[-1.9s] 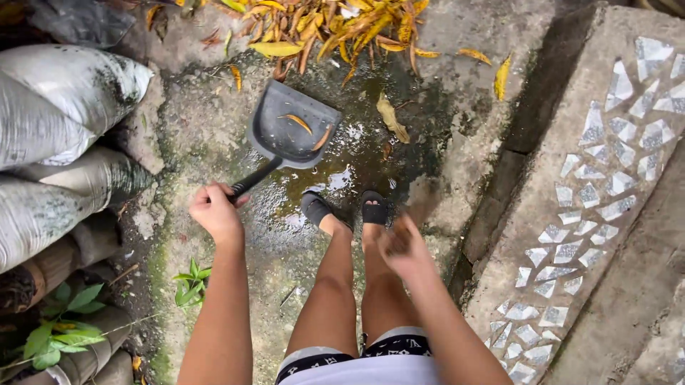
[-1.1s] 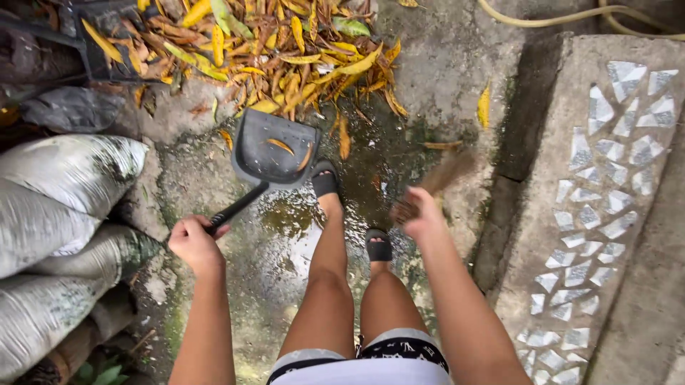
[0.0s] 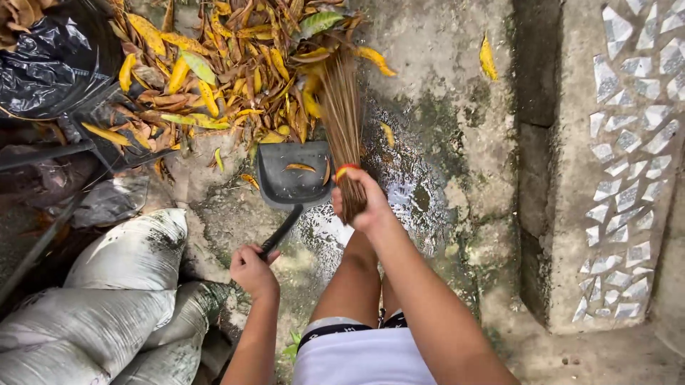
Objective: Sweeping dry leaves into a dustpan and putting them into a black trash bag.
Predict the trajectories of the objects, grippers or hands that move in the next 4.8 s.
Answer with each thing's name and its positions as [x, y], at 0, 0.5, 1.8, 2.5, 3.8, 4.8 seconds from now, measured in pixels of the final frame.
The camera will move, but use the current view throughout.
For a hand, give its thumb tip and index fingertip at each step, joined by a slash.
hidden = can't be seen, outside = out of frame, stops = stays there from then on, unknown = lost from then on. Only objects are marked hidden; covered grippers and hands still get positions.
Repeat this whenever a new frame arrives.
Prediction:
dark gray long-handled dustpan: [293, 178] [287, 178] [281, 175] [273, 180] [264, 308] [278, 262]
stick broom with red and yellow band: [342, 134] [385, 197] [336, 11] outside [344, 198] [248, 200]
pile of dry yellow and brown leaves: [241, 73] [238, 76] [185, 25] [182, 25] [146, 19] [146, 19]
left hand: [243, 245]/[255, 252] [247, 243]/[260, 248] [273, 255]/[271, 255] [283, 254]/[283, 256] outside [331, 337]/[333, 335]
right hand: [356, 176]/[347, 183] [384, 204]/[379, 210] [399, 55]/[396, 74] [306, 20]/[317, 20] [372, 177]/[360, 168] [265, 177]/[274, 177]

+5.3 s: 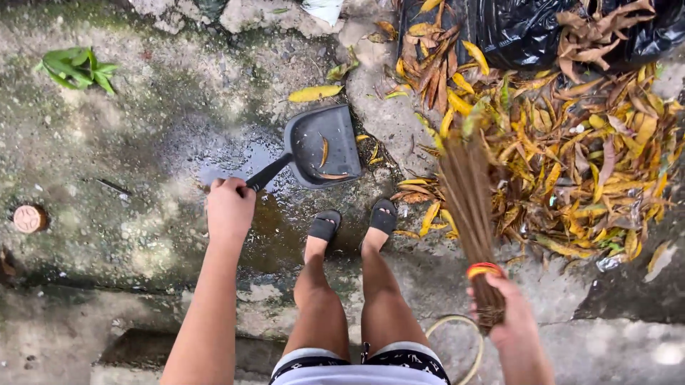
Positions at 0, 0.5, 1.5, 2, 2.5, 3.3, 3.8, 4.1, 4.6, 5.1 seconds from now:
dark gray long-handled dustpan: [319, 148] [313, 152] [312, 143] [310, 138] [312, 145] [319, 151] [331, 146] [334, 152] [323, 192] [327, 225]
stick broom with red and yellow band: [473, 225] [310, 113] [407, 102] [392, 23] [417, 112] [414, 88] [457, 155] [516, 190] [365, 163] [523, 224]
pile of dry yellow and brown leaves: [551, 160] [523, 132] [523, 132] [523, 132] [523, 132] [523, 132] [558, 154] [572, 155] [551, 185] [560, 184]
left hand: [246, 191]/[242, 186] [293, 181]/[289, 179] [287, 177]/[289, 179] [291, 176]/[291, 180] [293, 178]/[292, 182] [290, 179]/[289, 183] [287, 180]/[286, 184] [283, 179]/[285, 177] [239, 270]/[239, 265] [244, 274]/[244, 267]
right hand: [488, 273]/[483, 267] [330, 131]/[328, 133] [429, 129]/[433, 116] [403, 73]/[407, 60] [439, 154]/[443, 134] [440, 134]/[440, 122] [481, 207]/[484, 200] [540, 259]/[543, 232] [387, 219]/[390, 197] [543, 269]/[548, 269]

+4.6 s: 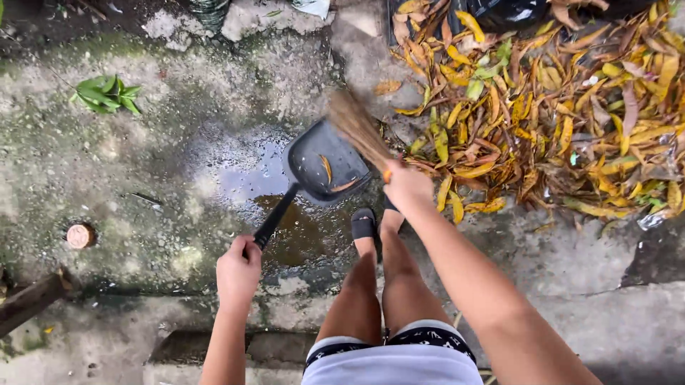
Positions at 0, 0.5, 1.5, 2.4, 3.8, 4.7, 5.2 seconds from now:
dark gray long-handled dustpan: [323, 165] [331, 198] [401, 166] [400, 199] [360, 210] [488, 143] [493, 144]
stick broom with red and yellow band: [362, 134] [538, 179] [604, 195] [452, 154] [499, 133] [666, 125] outside
pile of dry yellow and brown leaves: [551, 123] [567, 128] [617, 116] [594, 107] [594, 107] [627, 99] [656, 107]
left hand: [251, 244]/[251, 240] [257, 249]/[257, 244] [333, 251]/[335, 246] [329, 290]/[330, 284] [312, 293]/[312, 289] [429, 195]/[425, 193] [442, 169]/[439, 168]
right hand: [390, 186]/[391, 165] [565, 223]/[572, 223] [644, 241]/[648, 238] [499, 196]/[486, 185] [567, 180]/[549, 160] outside outside

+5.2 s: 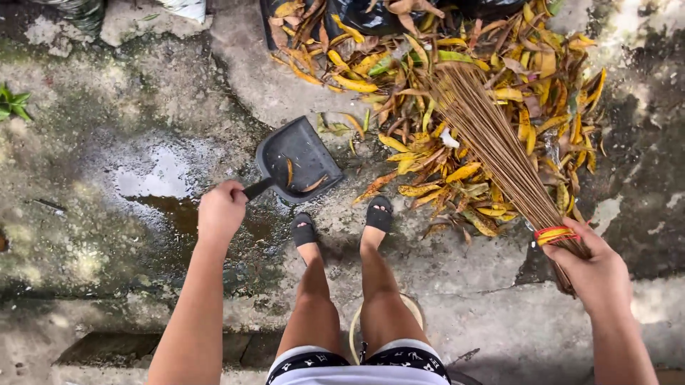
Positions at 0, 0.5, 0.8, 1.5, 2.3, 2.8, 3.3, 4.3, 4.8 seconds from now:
dark gray long-handled dustpan: [295, 161] [385, 127] [403, 122] [401, 114] [387, 107] [379, 90] [375, 95] [422, 106] [455, 79]
stick broom with red and yellow band: [505, 166] [591, 161] [490, 176] [416, 192] [429, 209] [387, 170] [440, 212] outside outside
pile of dry yellow and brown leaves: [471, 118] [471, 118] [498, 121] [516, 125] [500, 122] [501, 101] [520, 92] [438, 132] [438, 132]
left hand: [232, 190]/[235, 188] [340, 140]/[343, 138] [388, 125]/[384, 122] [390, 125]/[388, 122] [380, 134]/[374, 124] [379, 125]/[380, 121] [365, 125]/[348, 109] [352, 117]/[328, 127] [388, 129]/[371, 145]
right hand: [549, 250]/[568, 223] [608, 235]/[619, 221] [487, 212]/[490, 205] [428, 248]/[427, 235] [427, 232]/[418, 229] [378, 200]/[379, 193] [454, 249]/[448, 241] outside outside

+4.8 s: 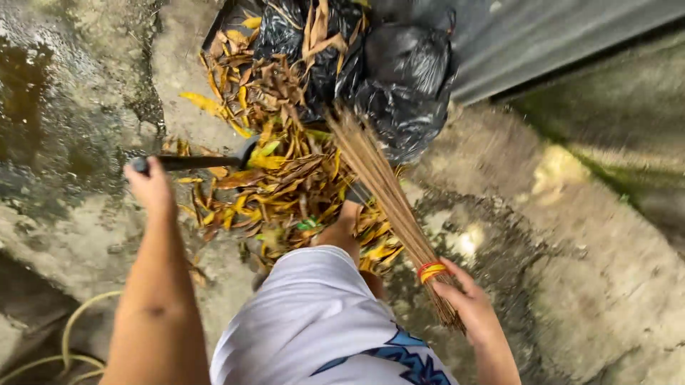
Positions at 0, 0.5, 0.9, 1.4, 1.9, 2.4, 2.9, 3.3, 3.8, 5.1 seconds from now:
dark gray long-handled dustpan: [246, 158] [272, 181] [346, 217] [404, 219] [382, 217] [366, 208] [400, 163] [436, 196] [465, 220] hidden
stick broom with red and yellow band: [394, 209] [516, 172] [651, 154] [582, 152] [511, 116] [521, 79] [541, 77] stops
black trash bag: [402, 91] [402, 91] [402, 91] [402, 91] [402, 91] [402, 91] [402, 91] [402, 91] [402, 91] [389, 72]
left hand: [156, 149]/[140, 150] [114, 258]/[100, 265] [233, 375]/[227, 370] [318, 350]/[315, 350] [357, 366]/[353, 367] outside [466, 326]/[461, 328] [520, 330]/[506, 344] [647, 189]/[642, 191] [382, 120]/[375, 113]
right hand: [443, 272]/[449, 249] [580, 218]/[566, 195] outside [614, 127]/[592, 119] [552, 79]/[523, 80] [509, 82]/[497, 73] [458, 231]/[428, 206] [457, 249]/[448, 251] [492, 199]/[485, 186] unknown

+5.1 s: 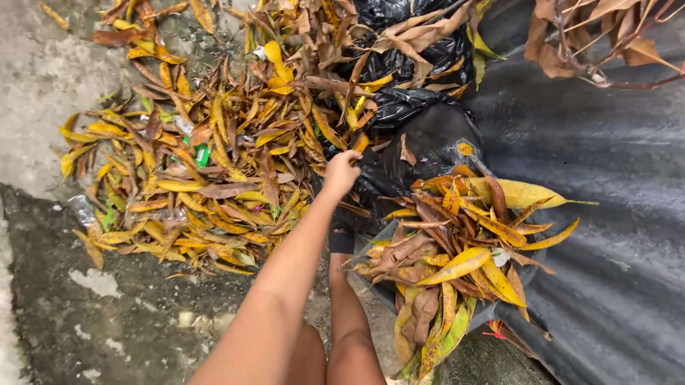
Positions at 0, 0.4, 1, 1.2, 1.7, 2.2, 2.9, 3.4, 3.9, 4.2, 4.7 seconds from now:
dark gray long-handled dustpan: hidden hidden [421, 254] [392, 246] [390, 260] [367, 238] [397, 219] [387, 265] outside outside [187, 295]
stick broom with red and yellow band: [512, 337] [512, 337] [512, 337] [512, 337] [512, 337] [512, 337] [512, 337] [512, 337] [512, 337] [512, 337] [458, 292]
black trash bag: [412, 150] [358, 185] [353, 188] [359, 169] [384, 169] [411, 172] [359, 194] [352, 183] [380, 179] [397, 177] [397, 177]
left hand: [354, 171]/[357, 158] [304, 253]/[303, 226] [350, 283]/[341, 240] [353, 299]/[339, 261] [334, 273]/[323, 249] [332, 281]/[322, 257] [315, 264]/[302, 231] [314, 270]/[296, 236] [148, 367]/[148, 311] outside [124, 374]/outside

